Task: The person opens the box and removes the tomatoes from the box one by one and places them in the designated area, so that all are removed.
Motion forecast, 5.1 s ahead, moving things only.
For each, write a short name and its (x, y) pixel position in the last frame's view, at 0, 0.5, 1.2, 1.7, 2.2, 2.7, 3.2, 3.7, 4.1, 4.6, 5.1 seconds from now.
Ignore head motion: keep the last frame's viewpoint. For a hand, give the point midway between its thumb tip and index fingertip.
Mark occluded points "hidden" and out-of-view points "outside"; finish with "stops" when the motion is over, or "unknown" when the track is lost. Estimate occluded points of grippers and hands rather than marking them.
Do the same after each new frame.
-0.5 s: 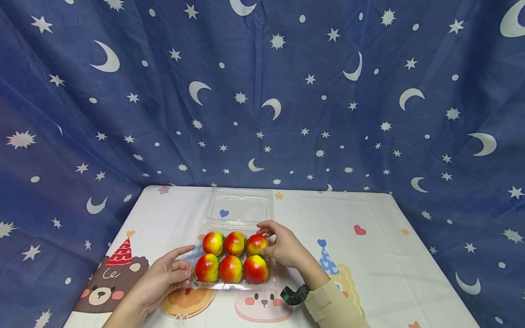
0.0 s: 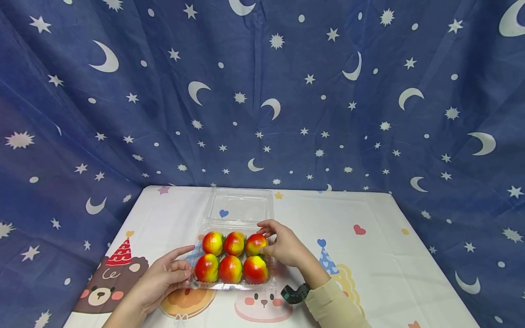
red and yellow tomato: (257, 244) (257, 244) (257, 244) (256, 242) (258, 239) (259, 237) (260, 235) (262, 232) (266, 230) (273, 227) (279, 225)
right hand: (257, 238) (257, 237) (258, 236) (259, 233) (261, 230) (263, 228) (265, 227) (268, 226) (273, 223) (279, 222) (286, 221)

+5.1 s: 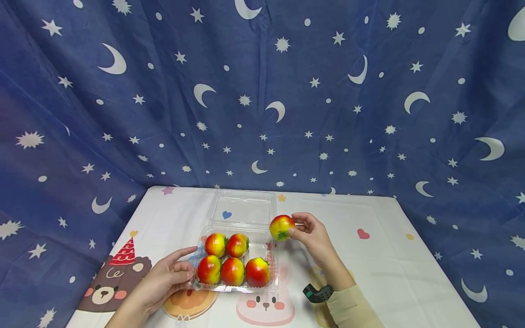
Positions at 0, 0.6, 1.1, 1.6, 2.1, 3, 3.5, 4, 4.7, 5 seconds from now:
red and yellow tomato: (282, 228) (288, 229) (292, 231) (294, 232) (296, 229) (295, 228) (294, 227) (296, 225) stops
right hand: (289, 223) (295, 225) (298, 227) (300, 226) (301, 224) (300, 222) (301, 220) (306, 216) stops

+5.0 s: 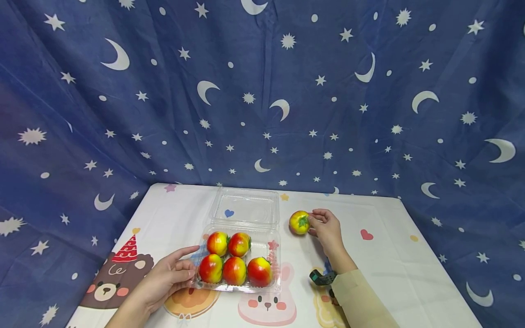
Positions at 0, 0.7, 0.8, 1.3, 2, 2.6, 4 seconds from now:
right hand: (310, 213) (312, 214) (312, 215) (314, 215) (318, 219) (319, 223) (298, 232)

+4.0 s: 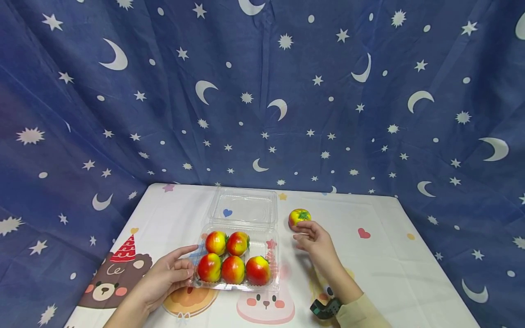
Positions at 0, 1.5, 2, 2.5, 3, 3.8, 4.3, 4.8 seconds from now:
right hand: (296, 231) (275, 244) (269, 251) (262, 255) (260, 260) stops

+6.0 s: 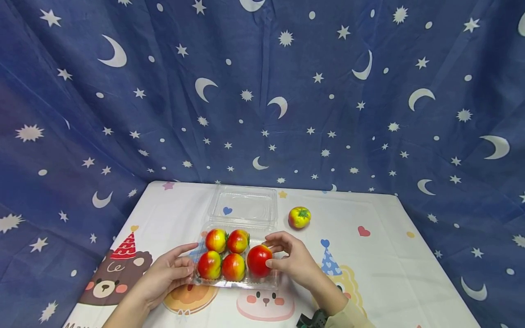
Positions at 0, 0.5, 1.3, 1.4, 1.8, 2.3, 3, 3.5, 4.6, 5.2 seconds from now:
red and yellow tomato: (260, 261) (265, 256) (276, 245) (278, 244) (286, 241) (295, 239) (303, 240) (310, 238) (321, 230) (324, 224)
right hand: (265, 250) (271, 247) (283, 238) (285, 238) (292, 235) (300, 233) (309, 233) (317, 231) (328, 224) (332, 218)

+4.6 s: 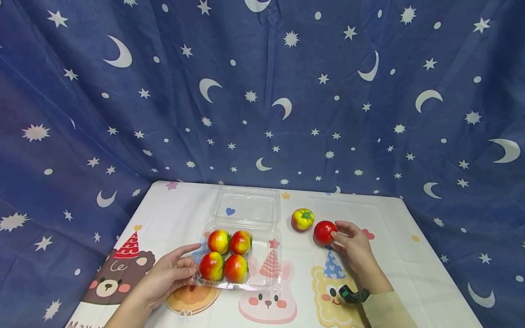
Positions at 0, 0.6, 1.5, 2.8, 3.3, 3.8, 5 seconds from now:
right hand: (332, 226) (335, 220) (332, 219) (334, 217) (337, 218) (341, 218) (335, 217)

